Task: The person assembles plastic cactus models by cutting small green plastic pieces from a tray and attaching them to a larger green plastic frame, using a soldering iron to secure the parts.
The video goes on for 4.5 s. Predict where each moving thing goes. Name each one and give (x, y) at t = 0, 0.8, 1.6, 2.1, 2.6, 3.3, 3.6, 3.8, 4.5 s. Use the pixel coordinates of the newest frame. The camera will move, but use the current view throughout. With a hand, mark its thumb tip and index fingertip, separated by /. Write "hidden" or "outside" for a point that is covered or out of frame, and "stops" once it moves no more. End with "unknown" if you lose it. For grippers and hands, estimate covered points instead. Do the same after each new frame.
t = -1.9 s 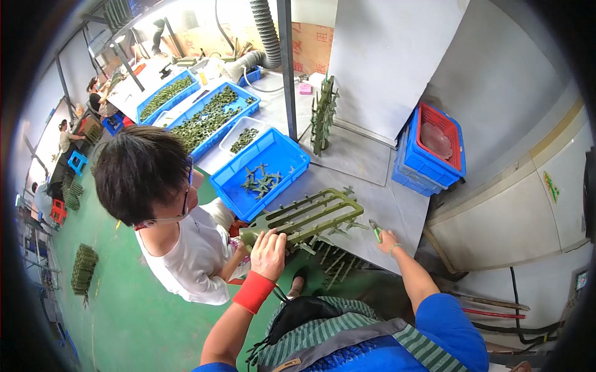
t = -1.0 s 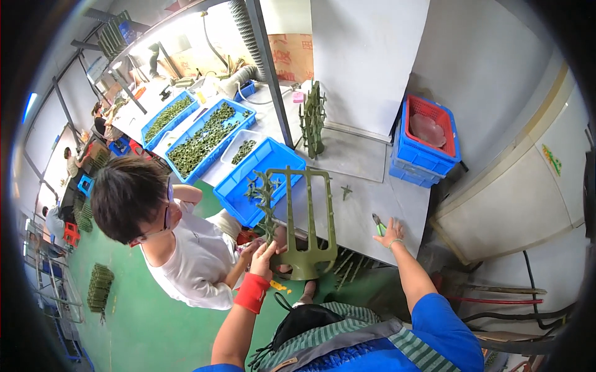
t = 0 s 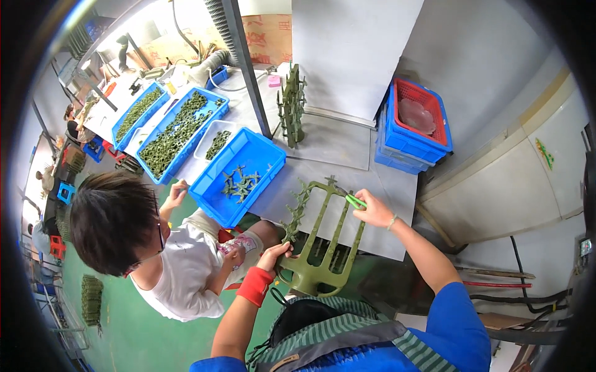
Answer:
green slotted frame with one row of stars: (324, 238) (331, 240) (336, 250) (334, 249) (333, 251) (330, 253) (326, 248) (327, 248) (332, 249)
green-handled cutters: (353, 200) (343, 212) (351, 215) (348, 228) (348, 232) (349, 217) (347, 235) (346, 235) (340, 238)
left hand: (286, 242)/(290, 250) (294, 241)/(298, 248) (304, 240)/(303, 248) (303, 235)/(304, 244) (305, 237)/(304, 247) (306, 237)/(303, 246) (303, 234)/(302, 244) (302, 232)/(302, 241) (307, 232)/(307, 241)
right hand: (354, 212)/(358, 196) (346, 231)/(344, 209) (352, 224)/(355, 222) (351, 244)/(352, 230) (351, 246)/(353, 232) (347, 221)/(349, 221) (358, 250)/(351, 239) (354, 250)/(349, 237) (342, 255)/(342, 237)

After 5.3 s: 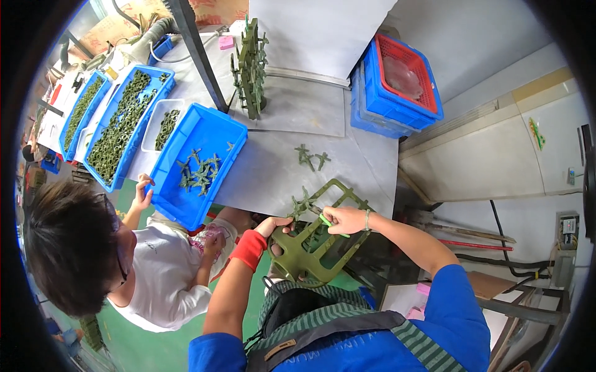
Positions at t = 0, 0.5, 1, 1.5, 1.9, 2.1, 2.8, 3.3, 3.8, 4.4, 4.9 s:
green slotted frame with one row of stars: (319, 233) (315, 224) (315, 221) (316, 220) (312, 220) (318, 219) (339, 196) (359, 187) (335, 172) (302, 134) (315, 148)
green-handled cutters: (325, 219) (318, 214) (313, 214) (314, 201) (322, 219) (319, 217) (388, 241) (367, 278) (353, 249) (334, 188) (358, 196)
left hand: (292, 219)/(291, 228) (288, 213)/(288, 222) (288, 211)/(288, 220) (289, 211)/(289, 220) (284, 209)/(284, 218) (291, 207)/(291, 218) (300, 200)/(308, 205) (338, 244)/(337, 221) (328, 231)/(317, 201) (303, 197)/(289, 169) (291, 218)/(287, 200)
right hand: (330, 230)/(331, 220) (323, 230)/(324, 216) (313, 225)/(322, 210) (316, 212)/(321, 208) (330, 236)/(325, 220) (326, 236)/(323, 221) (386, 255)/(375, 240) (353, 294)/(345, 270) (350, 242)/(336, 240) (332, 198)/(330, 195) (354, 209)/(362, 196)

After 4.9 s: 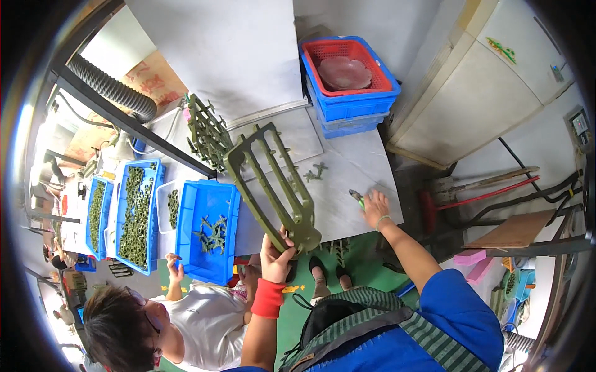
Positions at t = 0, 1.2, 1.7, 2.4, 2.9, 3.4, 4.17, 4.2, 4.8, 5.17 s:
green slotted frame with one row of stars: (274, 191) (388, 153) (366, 160) stops
blue tray of star pieces: (208, 231) (208, 231) (208, 231) (208, 231) (211, 231) (221, 231) (238, 240) (236, 241) (266, 272) (370, 363)
green frame full of stars: (208, 133) (208, 133) (208, 133) (208, 133) (208, 133) (208, 133) (190, 168) (180, 187) outside outside
bunch of green star pieces: (315, 173) (315, 173) (328, 174) (243, 208) hidden hidden hidden hidden hidden hidden
bunch of green star pieces: hidden (296, 191) (300, 190) (213, 253) hidden hidden hidden hidden hidden hidden
left hand: (293, 248)/(283, 235) (300, 197)/(291, 186) (306, 196)/(302, 191) (218, 252)/(213, 251) (220, 280)/(217, 279) (237, 277)/(229, 273) (248, 282)/(245, 280) (248, 282)/(245, 280) (237, 293)/(236, 295) (310, 362)/(315, 357)
right hand: (362, 212)/(365, 197) (395, 187)/(399, 186) (324, 179)/(315, 168) (233, 215)/(227, 210) (295, 204)/(298, 189) (200, 153)/(201, 139) (176, 150)/(196, 135) (168, 167)/(191, 147) outside outside

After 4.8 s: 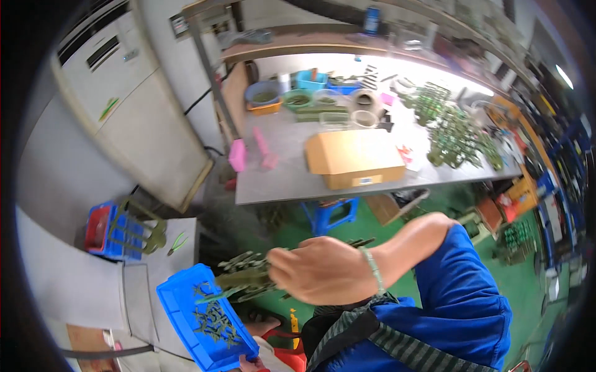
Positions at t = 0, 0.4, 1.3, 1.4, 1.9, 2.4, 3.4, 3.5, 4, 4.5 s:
blue tray of star pieces: (208, 318) (289, 244) (373, 153) stops
green frame full of stars: (256, 276) (426, 253) (496, 272) (502, 280) (517, 271) (532, 251) (540, 161) (537, 154) stops
left hand: (237, 352)/(239, 353) (290, 303)/(288, 298) (361, 262)/(361, 261) (347, 287)/(348, 286) (417, 251)/(416, 250) (437, 313)/(433, 311) (487, 261)/(486, 264) (497, 262)/(495, 264) (510, 261)/(507, 263) (484, 251)/(481, 252)
right hand: (303, 285)/(296, 271) (453, 260)/(460, 253) (517, 277)/(519, 279) (519, 281)/(521, 283) (533, 272)/(534, 273) (546, 250)/(548, 250) (547, 156)/(548, 156) (543, 150)/(544, 150) (541, 142)/(542, 139) (517, 177)/(514, 178)

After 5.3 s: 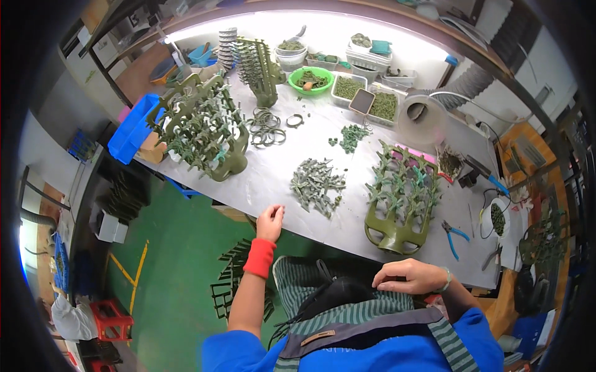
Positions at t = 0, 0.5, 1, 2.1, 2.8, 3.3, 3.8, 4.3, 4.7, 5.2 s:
blue-handled soldering iron: (491, 179) (491, 179) (491, 179) (490, 170) (496, 223) (490, 226) (488, 228) (485, 219) (479, 212) (470, 203)
single green star piece: hidden (289, 183) (369, 226) (376, 207) (424, 209) (421, 209) (427, 192) (430, 170) stops
left hand: (281, 208)/(282, 207) (286, 183)/(283, 179) (360, 232)/(362, 215) (371, 205)/(375, 202) (424, 212)/(428, 209) (420, 214)/(424, 209) (424, 196)/(429, 192) (425, 168)/(431, 165) (424, 169)/(428, 166) (428, 167)/(433, 164)
right hand: (385, 289)/(378, 285) (409, 295)/(402, 292) (375, 236)/(374, 228) (505, 176)/(500, 175) (513, 241)/(510, 236) (509, 243)/(504, 239) (508, 244)/(503, 240) (507, 235)/(502, 231) (502, 225)/(497, 221) (493, 213)/(489, 210)

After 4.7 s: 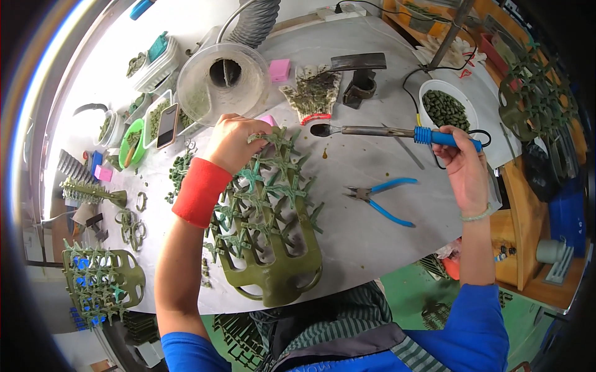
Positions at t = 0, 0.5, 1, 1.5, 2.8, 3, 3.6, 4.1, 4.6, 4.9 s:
blue-handled soldering iron: (402, 133) (372, 133) (360, 129) (371, 131) (439, 87) (442, 80) (446, 79) (430, 72) (431, 82) (385, 61)
left hand: (263, 144)/(266, 134) (261, 139)/(265, 129) (263, 141)/(268, 130) (264, 143)/(270, 132) (168, 323)/(167, 323) (169, 319)/(168, 318) (143, 280)/(141, 278) (144, 274)/(142, 272) (163, 289)/(156, 287) (163, 298)/(158, 296)
right hand: (460, 134)/(445, 130) (429, 123)/(417, 122) (416, 117)/(403, 117) (426, 121)/(412, 120) (491, 99)/(480, 89) (490, 92)/(484, 80) (499, 93)/(488, 86) (493, 88)/(482, 82) (487, 91)/(477, 88) (429, 54)/(423, 56)

